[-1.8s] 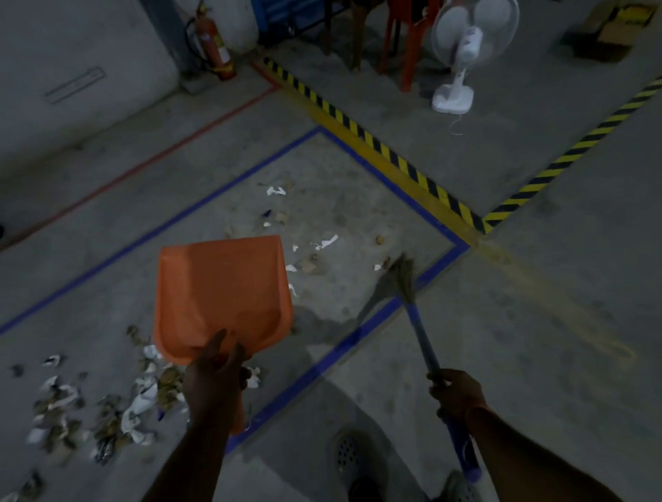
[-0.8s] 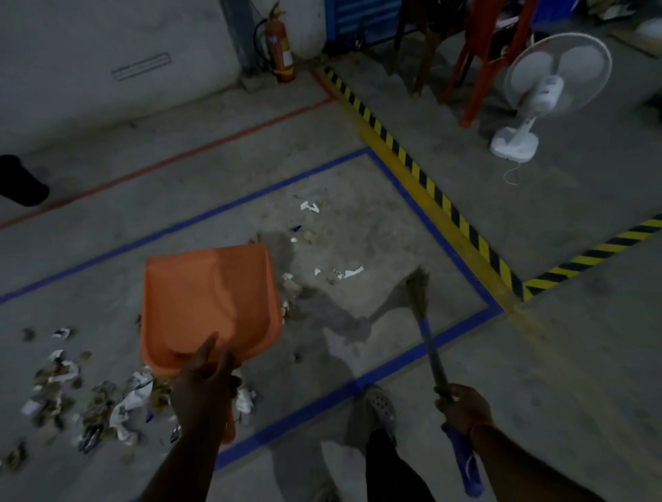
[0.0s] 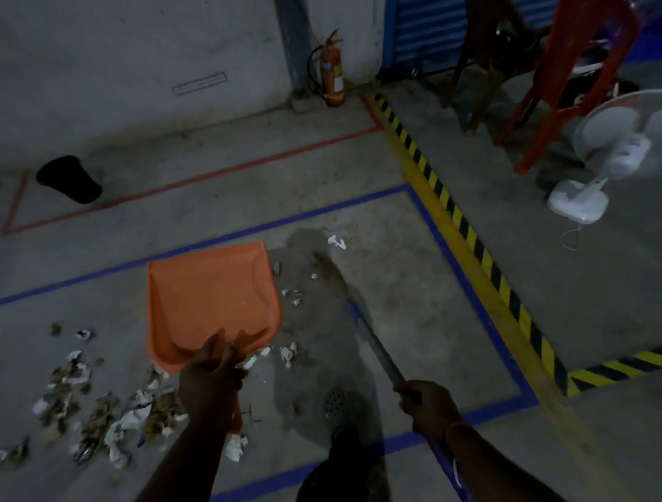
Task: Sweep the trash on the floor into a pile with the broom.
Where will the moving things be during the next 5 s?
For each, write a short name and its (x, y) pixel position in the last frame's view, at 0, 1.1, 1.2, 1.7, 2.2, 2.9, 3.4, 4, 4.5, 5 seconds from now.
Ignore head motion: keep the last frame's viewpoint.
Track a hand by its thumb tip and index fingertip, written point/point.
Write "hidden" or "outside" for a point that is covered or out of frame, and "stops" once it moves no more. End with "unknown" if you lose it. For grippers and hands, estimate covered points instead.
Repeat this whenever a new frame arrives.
orange plastic dustpan: (214, 307) (203, 242) (202, 239) (207, 244) (197, 242) (186, 247) (157, 268) (135, 284) (81, 316) (51, 350)
grass broom with blue and silver handle: (385, 360) (348, 279) (347, 274) (366, 245) (383, 250) (348, 258) (339, 271) (325, 260) (301, 278) (274, 301)
left hand: (233, 338)/(221, 329) (222, 266)/(208, 262) (222, 264)/(206, 258) (230, 262)/(216, 265) (223, 267)/(213, 261) (219, 283)/(225, 266) (201, 303)/(205, 285) (189, 311)/(185, 298) (146, 339)/(140, 321) (120, 368)/(113, 352)
right hand: (405, 406)/(399, 391) (359, 303)/(352, 295) (361, 296)/(352, 292) (382, 266)/(372, 263) (394, 266)/(387, 267) (377, 272)/(366, 273) (363, 286)/(355, 288) (352, 275)/(340, 276) (320, 290)/(312, 292) (306, 315)/(292, 314)

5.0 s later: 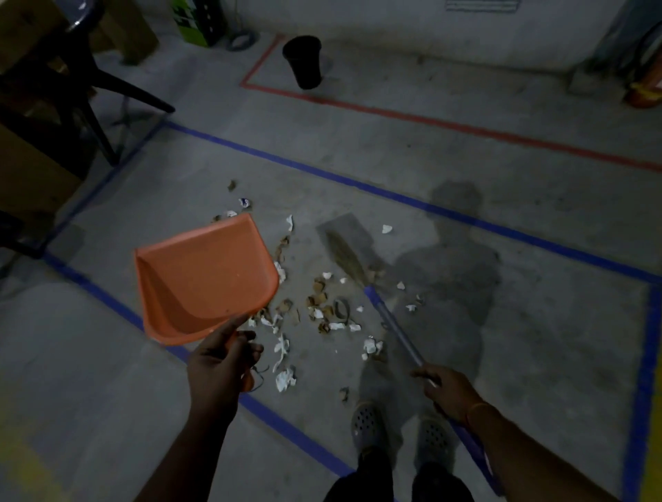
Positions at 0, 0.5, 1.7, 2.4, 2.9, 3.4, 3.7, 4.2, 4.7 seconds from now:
orange plastic dustpan: (207, 284) (179, 312) (49, 325) (21, 333) outside outside outside outside outside
grass broom with blue and silver handle: (405, 342) (405, 404) (252, 418) (221, 499) (150, 394) (124, 413) (130, 501) outside (45, 429)
paper and cardboard scraps: (316, 306) (316, 306) (218, 319) (94, 370) outside outside outside outside outside
left hand: (243, 337)/(246, 318) (213, 365)/(217, 348) (63, 381)/(67, 367) (26, 389)/(31, 386) outside outside outside outside outside
right hand: (428, 387)/(414, 375) (413, 451)/(403, 438) (241, 458)/(238, 441) outside (131, 424)/(138, 411) (103, 454)/(103, 441) outside outside (11, 476)/(20, 461)

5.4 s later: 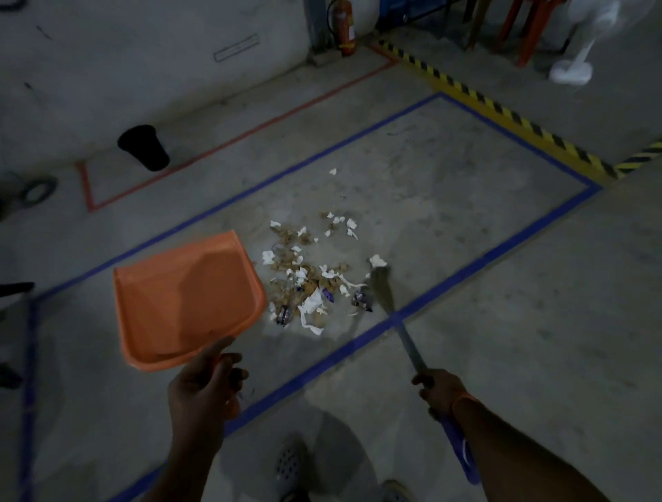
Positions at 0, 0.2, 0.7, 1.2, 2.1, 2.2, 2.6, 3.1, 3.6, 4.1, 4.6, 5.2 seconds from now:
orange plastic dustpan: (189, 304) (140, 300) (68, 307) (15, 332) outside outside outside outside outside outside outside outside
grass broom with blue and silver handle: (415, 357) (361, 351) (345, 400) (285, 383) (176, 463) (173, 471) (206, 429) (147, 422) (146, 381) (117, 345) (127, 350) (57, 323)
paper and cardboard scraps: (308, 279) (273, 281) (210, 295) (175, 302) (145, 339) (145, 339) (126, 344) (78, 343) (105, 304) (103, 262) (189, 269) (242, 270)
left hand: (228, 361)/(234, 342) (179, 355)/(187, 340) (106, 361)/(109, 346) (61, 381)/(62, 363) outside outside outside outside outside outside outside outside
right hand: (426, 393)/(417, 386) (376, 390)/(367, 382) (339, 455)/(334, 443) (288, 427)/(279, 414) (198, 495)/(183, 491) outside/(174, 500) (210, 466)/(203, 458) (148, 464)/(138, 456) (140, 411)/(129, 404) (115, 384)/(104, 377) (113, 389)/(104, 378) (44, 358)/(34, 347)

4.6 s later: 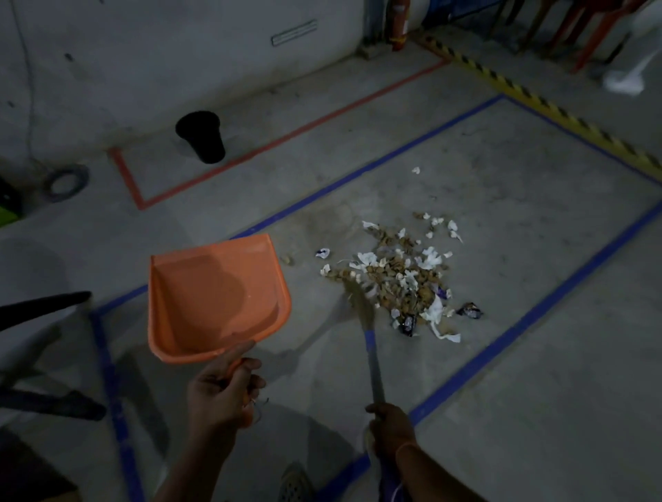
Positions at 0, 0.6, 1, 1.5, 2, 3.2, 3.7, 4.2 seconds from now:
orange plastic dustpan: (219, 302) (130, 309) (147, 268) (195, 189) (201, 123) (296, 24) outside outside
grass broom with blue and silver handle: (375, 378) (279, 349) (279, 318) (316, 303) (309, 235) (341, 128) (332, 88) (344, 82)
paper and cardboard scraps: (403, 279) (391, 277) (391, 277) (397, 267) (406, 279) stops
left hand: (248, 368)/(255, 348) (159, 370)/(163, 352) (164, 321)/(171, 308) (202, 243)/(211, 229) (203, 174)/(213, 162) (282, 50)/(288, 47) (309, 3)/(316, 1) outside
right hand: (375, 427)/(366, 414) (275, 393)/(266, 381) (270, 345)/(264, 340) (294, 333)/(294, 323) (295, 253)/(294, 245) (325, 129)/(329, 127) (315, 90)/(319, 87) (329, 81)/(333, 82)

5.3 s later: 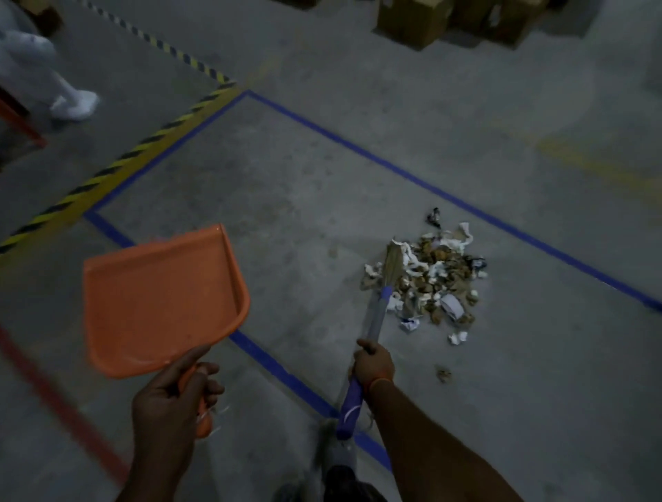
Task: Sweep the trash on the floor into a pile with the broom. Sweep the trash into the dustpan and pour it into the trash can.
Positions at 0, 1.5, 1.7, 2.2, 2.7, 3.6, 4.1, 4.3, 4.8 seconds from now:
orange plastic dustpan: (165, 304) (301, 297) (301, 315) (290, 336) (315, 318) (368, 284) (407, 254) (402, 249) (392, 277)
grass broom with blue and silver handle: (374, 329) (415, 470) outside (386, 498) (456, 473) (500, 386) (553, 304) (536, 298) (488, 331)
left hand: (203, 371)/(206, 349) (288, 368)/(303, 358) (285, 386)/(300, 379) (270, 411)/(287, 402) (296, 381)/(312, 374) (350, 313)/(358, 310) (382, 287)/(392, 285) (379, 283)/(388, 282) (370, 306)/(378, 303)
right hand: (361, 356)/(356, 348) outside/(389, 493) outside outside outside/(434, 498) (491, 433)/(492, 412) (508, 369)/(524, 341) (509, 330)/(524, 309) (474, 356)/(481, 341)

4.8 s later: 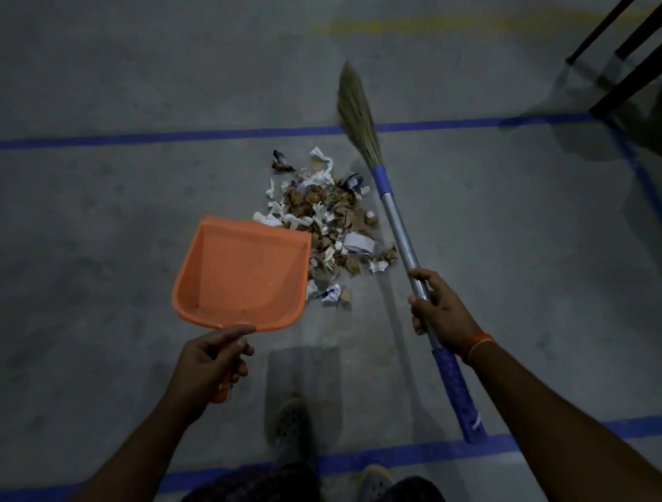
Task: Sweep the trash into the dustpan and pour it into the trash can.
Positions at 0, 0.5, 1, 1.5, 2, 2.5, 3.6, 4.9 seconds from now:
orange plastic dustpan: (244, 277) (267, 254) (284, 263) (293, 263) (283, 264) (284, 265) (281, 267) (279, 278)
grass broom with blue and silver handle: (409, 256) (415, 281) (417, 303) (426, 307) (416, 309) (413, 301) (409, 326) (430, 326)
left hand: (241, 343)/(251, 330) (261, 301)/(269, 293) (272, 304)/(281, 295) (281, 302)/(290, 292) (271, 308)/(280, 300) (279, 305)/(279, 297) (272, 311)/(277, 299) (264, 317)/(275, 311)
right hand: (415, 298)/(410, 274) (413, 309)/(413, 283) (417, 331)/(414, 313) (425, 323)/(415, 297) (415, 303)/(408, 284) (407, 277)/(406, 281) (395, 295)/(398, 294) (412, 287)/(404, 280)

